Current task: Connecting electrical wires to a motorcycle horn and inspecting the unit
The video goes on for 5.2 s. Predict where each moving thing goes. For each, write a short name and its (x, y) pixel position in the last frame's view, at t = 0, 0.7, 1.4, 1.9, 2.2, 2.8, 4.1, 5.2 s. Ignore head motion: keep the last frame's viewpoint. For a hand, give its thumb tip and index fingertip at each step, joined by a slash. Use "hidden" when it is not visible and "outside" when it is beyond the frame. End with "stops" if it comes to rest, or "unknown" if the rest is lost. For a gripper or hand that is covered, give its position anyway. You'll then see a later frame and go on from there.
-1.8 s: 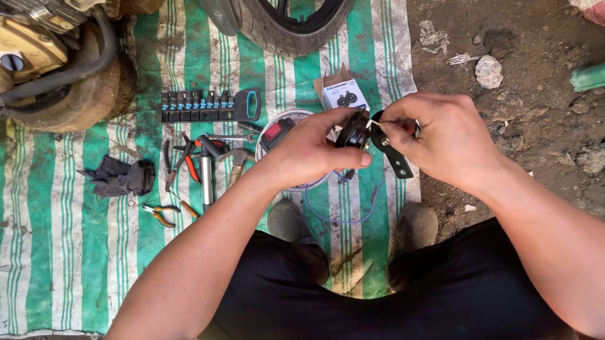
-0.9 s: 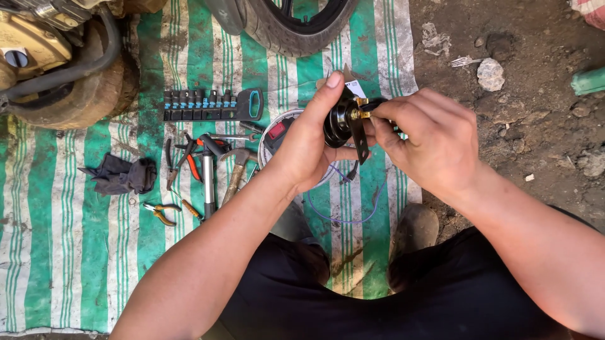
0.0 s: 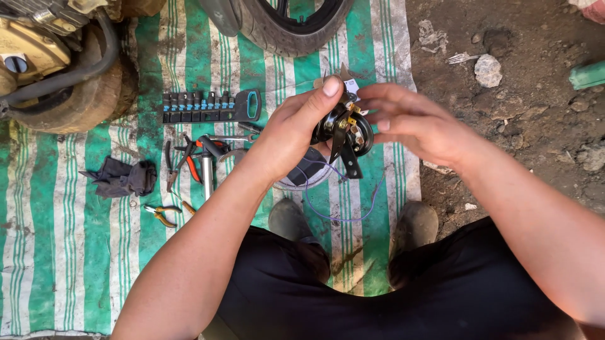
black disc horn with bracket: (328, 121) (299, 110) (330, 105) (336, 102) (333, 100) (335, 92) (318, 91) (337, 79)
black disc horn with bracket: (355, 134) (348, 109) (349, 118) (354, 108) (357, 105) (352, 91) (349, 103) (344, 116)
left hand: (328, 81)/(346, 118) (304, 80)/(311, 86) (338, 81)/(344, 81) (342, 84)/(353, 78) (335, 85)/(347, 71) (338, 86)/(338, 62) (318, 62)/(334, 75) (337, 105)/(344, 69)
right hand: (381, 126)/(358, 95) (365, 112)/(357, 88) (369, 121)/(359, 105) (372, 169)/(372, 169) (352, 173)/(354, 175) (345, 167)/(346, 164) (359, 133)/(357, 128) (370, 126)/(366, 124)

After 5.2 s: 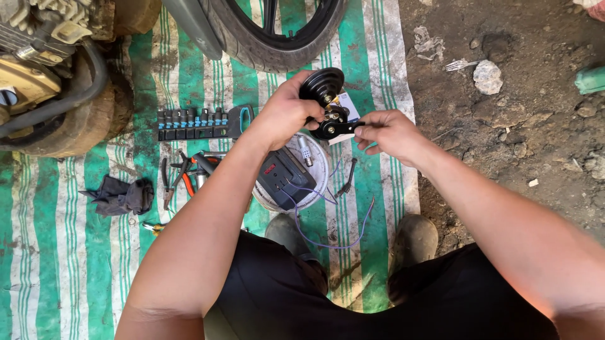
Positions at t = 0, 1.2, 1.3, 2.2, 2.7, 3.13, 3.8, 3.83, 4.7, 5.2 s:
black disc horn with bracket: (321, 88) (355, 70) (353, 70) (349, 76) (373, 36) (389, 27) (359, 93) (358, 94) (351, 117) (347, 102)
black disc horn with bracket: (332, 123) (352, 108) (354, 105) (347, 112) (354, 78) (364, 82) (331, 96) (328, 97) (325, 99) (321, 96)
left hand: (323, 113)/(328, 78) (334, 87)/(320, 95) (332, 87)/(325, 101) (330, 102)/(331, 105) (360, 113)/(361, 123) (366, 106)/(372, 113) (329, 109)/(334, 119) (327, 109)/(332, 120) (320, 112)/(327, 121) (319, 110)/(326, 120)
right hand: (359, 131)/(355, 129) (370, 65)/(364, 52) (370, 63)/(363, 53) (366, 69)/(359, 59) (397, 34)/(388, 26) (415, 28)/(404, 27) (379, 89)/(377, 85) (378, 92)/(376, 87) (368, 113)/(363, 120) (351, 167)/(355, 164)

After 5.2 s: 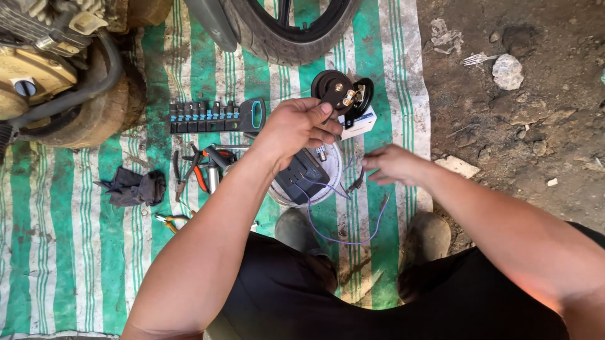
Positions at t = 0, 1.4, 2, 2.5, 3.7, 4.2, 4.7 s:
black disc horn with bracket: (359, 96) (372, 96) (381, 91) (379, 84) (372, 79) stops
black disc horn with bracket: (332, 90) (350, 74) (361, 73) (355, 70) (347, 67) (347, 68) (348, 63)
purple wire lead: (337, 191) (345, 186) (362, 190) (381, 182) (380, 165) stops
left hand: (328, 105)/(336, 115) (357, 92)/(362, 99) (365, 96)/(370, 99) (353, 95)/(360, 95) (347, 94)/(352, 95) stops
right hand: (361, 162)/(366, 159) (377, 143)/(375, 148) (391, 133)/(394, 138) (411, 115)/(410, 122) (384, 109)/(380, 113) stops

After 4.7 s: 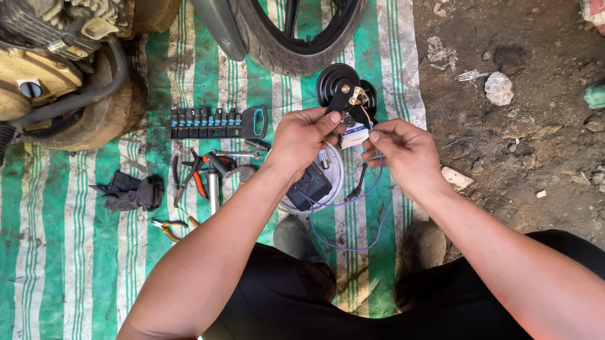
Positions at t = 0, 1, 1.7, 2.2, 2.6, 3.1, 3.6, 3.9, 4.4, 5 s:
black disc horn with bracket: (362, 100) (365, 98) (374, 104) (376, 102) (372, 104) (369, 105) (370, 110) (370, 112) stops
black disc horn with bracket: (338, 86) (340, 84) (342, 101) (342, 100) (341, 100) (342, 101) (347, 98) (351, 97) stops
left hand: (337, 115)/(341, 115) (339, 116)/(343, 113) (331, 109)/(337, 120) (332, 109)/(337, 120) (332, 111)/(338, 121) (336, 115)/(340, 123) (344, 121)/(349, 128) (347, 126)/(354, 134) stops
right hand: (374, 132)/(371, 132) (373, 131)/(370, 121) (377, 135)/(372, 115) (378, 136)/(371, 114) (381, 137)/(371, 113) (378, 127)/(370, 112) (376, 119)/(372, 115) stops

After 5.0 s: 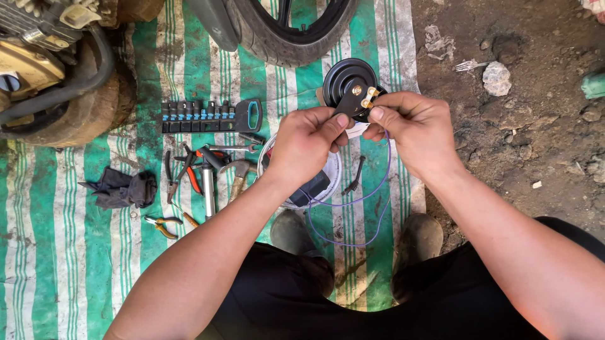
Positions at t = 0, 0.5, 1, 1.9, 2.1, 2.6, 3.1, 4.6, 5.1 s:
black disc horn with bracket: (362, 107) (361, 107) (362, 104) hidden hidden hidden hidden (352, 91) (349, 94)
black disc horn with bracket: (350, 85) (348, 89) (346, 91) (351, 90) (347, 91) (349, 91) (351, 96) (326, 75) (321, 80)
purple wire lead: (372, 193) (373, 192) (373, 190) (372, 193) (374, 192) (373, 192) (371, 194) (364, 174) (362, 176)
left hand: (342, 119)/(350, 128) (339, 113)/(348, 122) (339, 110)/(346, 120) (347, 125)/(353, 131) (341, 120)/(350, 125) (344, 119)/(352, 125) (345, 120)/(351, 128) (312, 91)/(327, 100) (307, 86)/(321, 101)
right hand: (375, 110)/(373, 107) (369, 114)/(376, 94) (378, 113)/(381, 90) (379, 107)/(385, 95) (376, 118)/(385, 93) (378, 116)/(370, 99) (376, 119)/(366, 109) (428, 157)/(439, 135) (369, 211)/(372, 211)

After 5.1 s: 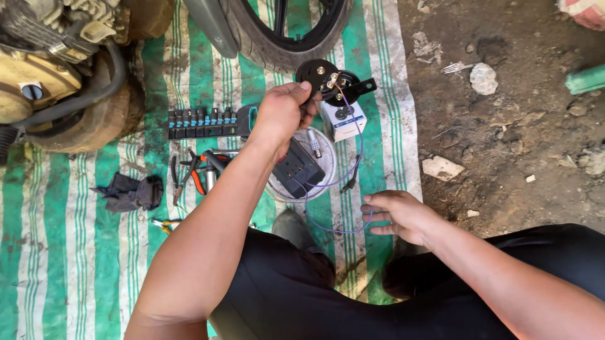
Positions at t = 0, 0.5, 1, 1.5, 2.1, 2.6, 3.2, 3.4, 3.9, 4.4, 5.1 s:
black disc horn with bracket: (343, 89) (337, 83) (348, 92) (355, 111) (357, 118) (358, 114) (366, 106) (373, 100) (376, 108) (372, 123) (369, 126)
black disc horn with bracket: (318, 77) (309, 75) (324, 80) (318, 83) (320, 103) (319, 100) (338, 126) (341, 115) (327, 118) (332, 129) (334, 141)
purple wire lead: (357, 162) (350, 159) (356, 151) (358, 167) (359, 178) (359, 179) (358, 174) (355, 179) (353, 203) (359, 203) (360, 209)
left hand: (305, 83)/(318, 96) (292, 70)/(301, 87) (295, 70)/(302, 87) (300, 83)/(304, 98) (305, 102)/(296, 113) (300, 104)/(294, 110) (334, 118)/(324, 86) (350, 141)/(346, 96) (324, 127)/(330, 119) (324, 132)/(343, 109) (322, 140)/(345, 119)
right hand: (365, 197)/(370, 200) (373, 140)/(384, 127) (348, 119)/(358, 85) (375, 96)/(366, 93) (372, 100)/(362, 98) (376, 100)/(365, 93) (388, 90)/(376, 85) (396, 86)/(384, 81) (393, 88)/(382, 82) (382, 98)/(369, 97) (375, 101)/(370, 99)

